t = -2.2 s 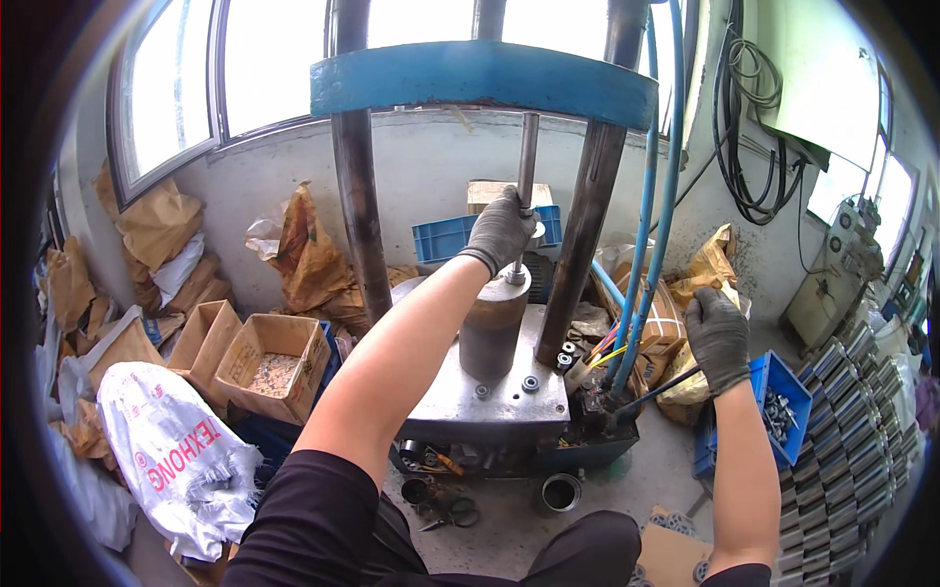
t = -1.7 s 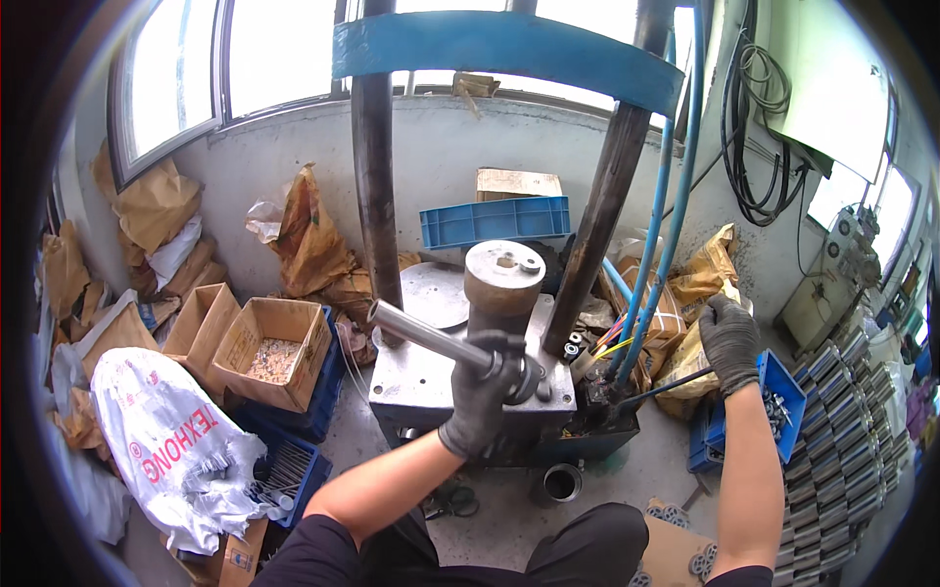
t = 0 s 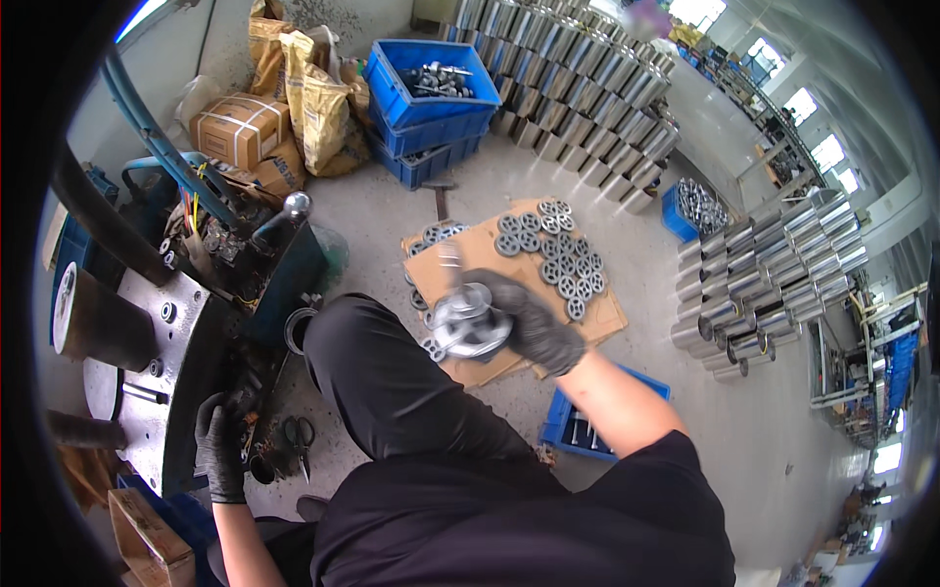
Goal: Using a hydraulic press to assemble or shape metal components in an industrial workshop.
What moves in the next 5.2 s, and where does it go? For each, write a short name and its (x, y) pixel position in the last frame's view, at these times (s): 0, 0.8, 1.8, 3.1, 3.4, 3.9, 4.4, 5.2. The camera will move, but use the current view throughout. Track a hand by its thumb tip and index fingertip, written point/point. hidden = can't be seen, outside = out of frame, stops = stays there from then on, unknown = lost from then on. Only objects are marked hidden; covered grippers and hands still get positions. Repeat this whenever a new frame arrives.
steel shaft with fitted wheel: (468, 317) (619, 409) hidden hidden hidden hidden hidden hidden
thin steel shaft: hidden hidden hidden (320, 563) outside (113, 469) (182, 356) (205, 349)
small steel bearing: (169, 311) (169, 311) (169, 311) hidden (187, 312) (189, 314) (185, 317) (195, 372)
left hand: (218, 409)/(222, 396) (262, 426)/(261, 414) (292, 579)/(292, 576) (339, 565)/(337, 562) outside (116, 463)/(116, 456) (196, 386)/(199, 372) (218, 384)/(200, 376)
right hand: (481, 286)/(447, 299) (586, 405)/(580, 409) (212, 333)/(197, 329) (213, 305)/(204, 305) (195, 312)/(186, 306) (189, 300)/(187, 303) (187, 301)/(182, 301) (189, 362)/(192, 367)

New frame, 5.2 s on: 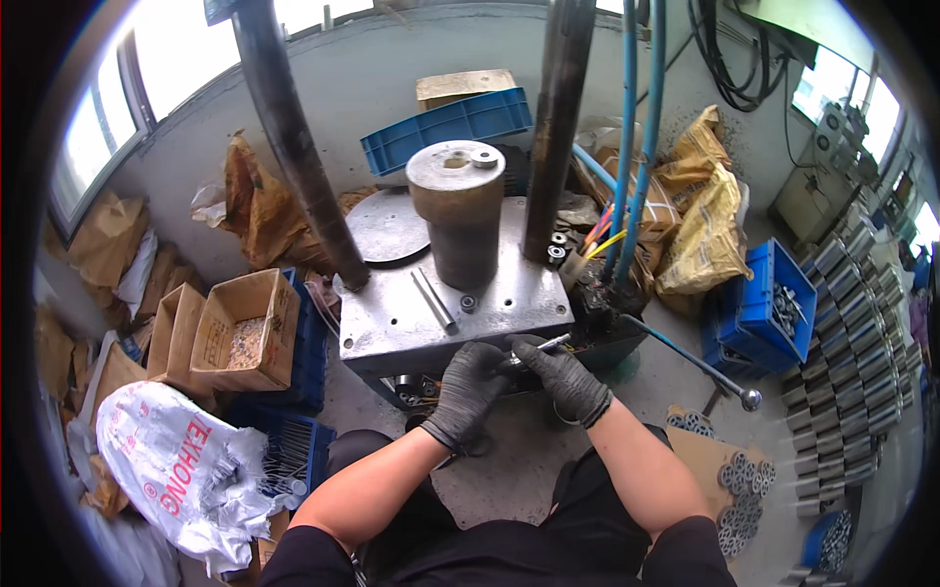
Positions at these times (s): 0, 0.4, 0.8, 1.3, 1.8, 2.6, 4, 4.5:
thin steel shaft: (535, 351) (689, 415) (681, 535) (666, 538) (648, 535) hidden (441, 321) (517, 403)
small steel bearing: (515, 358) hidden hidden hidden hidden hidden (417, 329) (496, 410)
spoked metal wheel: hidden hidden hidden hidden hidden hidden (422, 359) (463, 422)
left hand: (510, 379)/(502, 357) (499, 391)/(499, 377) (489, 414)/(494, 399) (483, 431)/(485, 418) (471, 437)/(471, 424) (489, 445)/(489, 432) (376, 357)/(384, 357) (403, 367)/(412, 370)
right hand: (521, 348)/(508, 346) (678, 411)/(675, 411) (699, 528)/(692, 530) (674, 539)/(672, 537) (639, 532)/(658, 526) (686, 485)/(702, 477) (412, 354)/(426, 350) (460, 411)/(464, 391)

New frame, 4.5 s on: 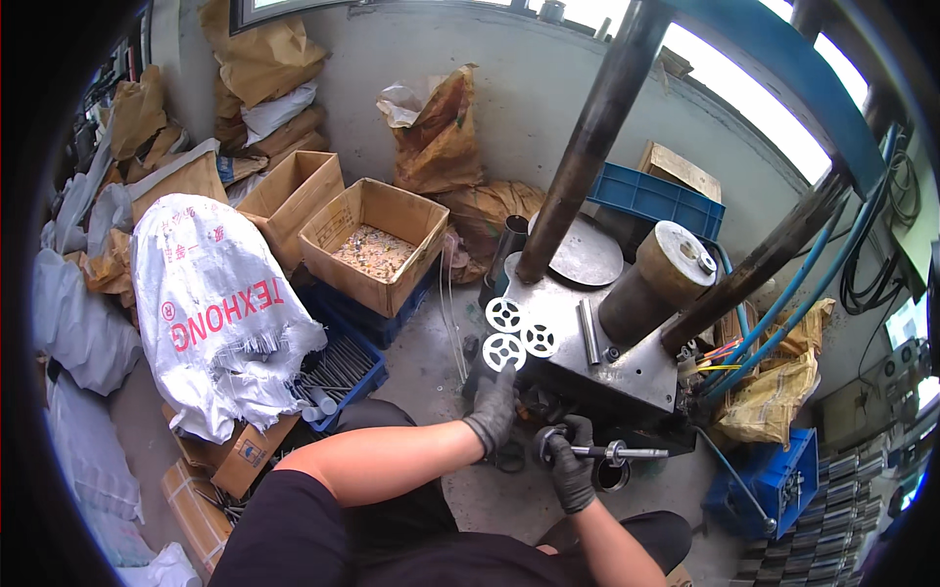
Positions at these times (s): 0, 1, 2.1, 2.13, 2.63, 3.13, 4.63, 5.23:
steel sleeve tube: (589, 332) (584, 330) (632, 140) (641, 136) (689, 136) (695, 152) (711, 151) (709, 149)
press lever with ball knob: (734, 477) (734, 477) (734, 477) (734, 477) (734, 477) (728, 465) (703, 478) (701, 475)
thin steel shaft: (605, 452) (579, 407) (660, 236) (661, 226) (674, 204) (679, 212) (692, 217) (691, 215)
small steel bearing: (615, 452) (581, 388) (660, 206) (663, 197) (684, 181) (687, 197) (702, 203) (700, 201)
spoked metal wheel: (551, 445) (583, 454) (666, 259) (666, 248) (669, 228) (678, 242) (690, 249) (688, 246)
left hand: (518, 370)/(516, 375) (591, 428)/(591, 437) (665, 258)/(665, 249) (670, 242)/(671, 233) (679, 225)/(676, 218) (691, 222)/(685, 211) (689, 219)/(711, 179) (688, 217)/(711, 179)
right hand: (556, 434)/(566, 420) (640, 455)/(647, 438) (617, 461)/(618, 443) (616, 459)/(617, 443) (610, 465)/(613, 444) (741, 497)/(747, 481) (692, 538)/(698, 528) (694, 539)/(696, 533)

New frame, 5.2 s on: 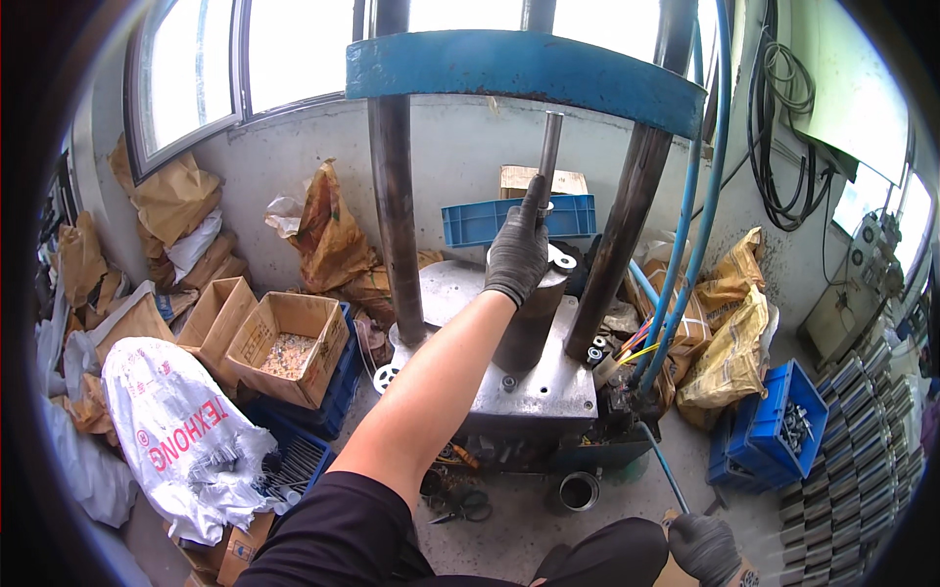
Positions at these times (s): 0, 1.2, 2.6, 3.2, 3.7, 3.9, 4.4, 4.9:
steel sleeve tube: (549, 151) (546, 165) (548, 175) (547, 183) (545, 187) (546, 189) (547, 188) (545, 180)
press lever with ball knob: (665, 468) (691, 407) (669, 474) (669, 467) (670, 462) (671, 462) (680, 450) (701, 389)
thin steel shaft: (539, 225) (536, 228) (537, 239) stops
small steel bearing: (543, 207) (539, 212) (542, 221) (543, 227) stops
left hand: (541, 227)/(543, 181) (545, 227)/(535, 195) (539, 214)/(544, 209) (534, 224)/(546, 219) stops
right hand: (672, 537)/(675, 529) (753, 352)/(752, 345) (667, 545)/(673, 545) (677, 530)/(676, 522) (685, 521)/(682, 511) (685, 522)/(681, 514) (720, 467)/(720, 458) (745, 298)/(752, 309)

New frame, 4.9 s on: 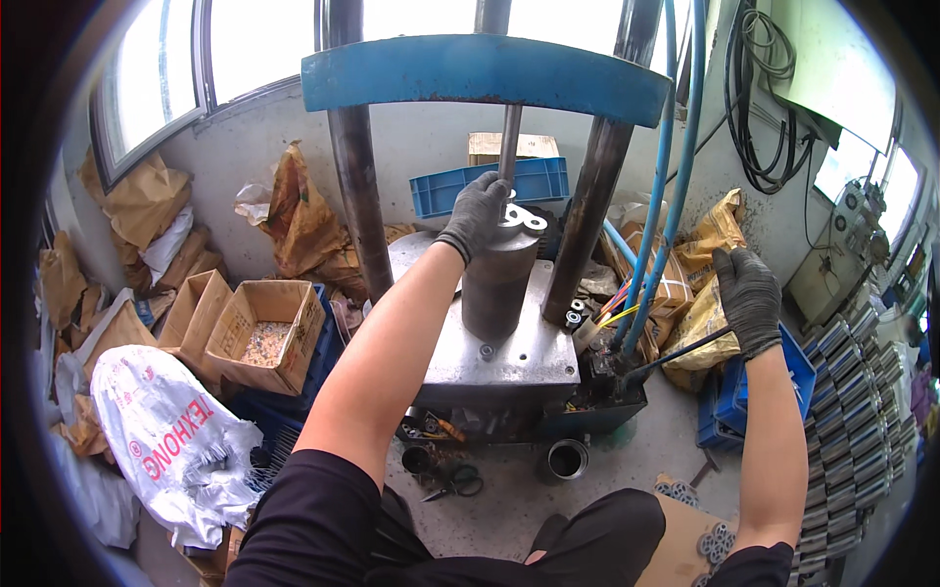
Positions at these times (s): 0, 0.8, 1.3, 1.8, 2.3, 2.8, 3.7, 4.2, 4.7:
steel sleeve tube: (510, 141) (508, 149) (508, 149) (508, 149) (508, 149) (508, 149) (505, 149) (502, 148) (402, 173)
press lever with ball knob: (684, 351) (688, 352) (665, 408) (685, 430) stops
small steel bearing: (505, 191) (502, 194) (502, 194) (502, 194) (502, 194) (502, 194) (503, 197) (499, 196) (459, 189)
small steel bearing: (486, 352) (484, 363) (483, 368) (527, 424) (540, 401) (557, 395) (551, 299) (518, 224) (527, 218)
spoked metal wheel: (513, 216) (500, 219) (500, 219) (500, 219) (500, 219) (500, 219) (512, 217) (508, 217) (485, 200)
left hand: (502, 187)/(513, 186) (506, 332)/(501, 306) (500, 403)/(499, 383) (532, 416)/(541, 399) (492, 385)/(481, 350) (525, 453)/(539, 442) (506, 205)/(501, 191) (509, 203)/(500, 187) (471, 182)/(450, 176)
right hand: (726, 256)/(734, 268) (729, 275)/(732, 271) (717, 404)/(717, 394) (532, 442)/(530, 414) (537, 415)/(541, 400) (555, 408)/(559, 393) (547, 306)/(552, 292) (524, 228)/(527, 217) (518, 230)/(533, 207)

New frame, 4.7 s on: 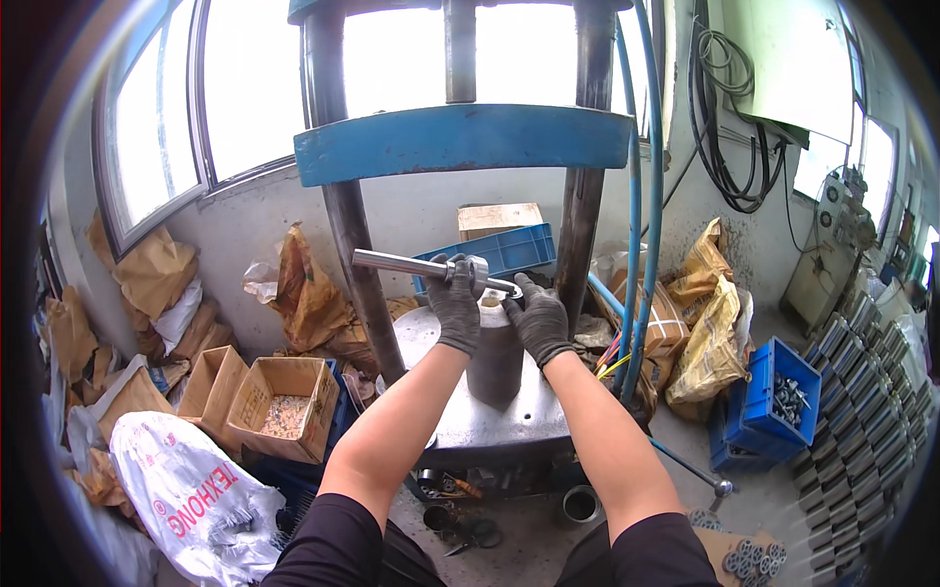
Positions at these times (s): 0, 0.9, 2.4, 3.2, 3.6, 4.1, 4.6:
steel sleeve tube: (397, 263) (440, 212) (516, 178) (516, 173) (494, 168) (527, 176) (518, 178)
press lever with ball knob: (684, 465) (671, 453) (665, 406) (648, 439) (647, 458) (663, 470) (662, 466)
thin steel shaft: (493, 283) (505, 278) (518, 277) (515, 278) (493, 276) (524, 281) (517, 282)
small steel bearing: (449, 271) (478, 246) (518, 231) (519, 232) (497, 226) (531, 230) (522, 232)
spoked metal wheel: (474, 277) (495, 260) (524, 247) (526, 249) (504, 243) (537, 247) (529, 248)
left hand: (459, 263)/(440, 259) (491, 246)/(477, 236) (523, 246)/(519, 241) (524, 238)/(520, 225) (510, 239)/(507, 240) (535, 240)/(530, 229) (524, 241)/(518, 230)
right hand: (507, 302)/(518, 278) (696, 476)/(700, 471) (690, 338)/(692, 333) (675, 477)/(672, 461) (670, 516)/(669, 510) (675, 538)/(681, 534) (681, 524)/(675, 515)

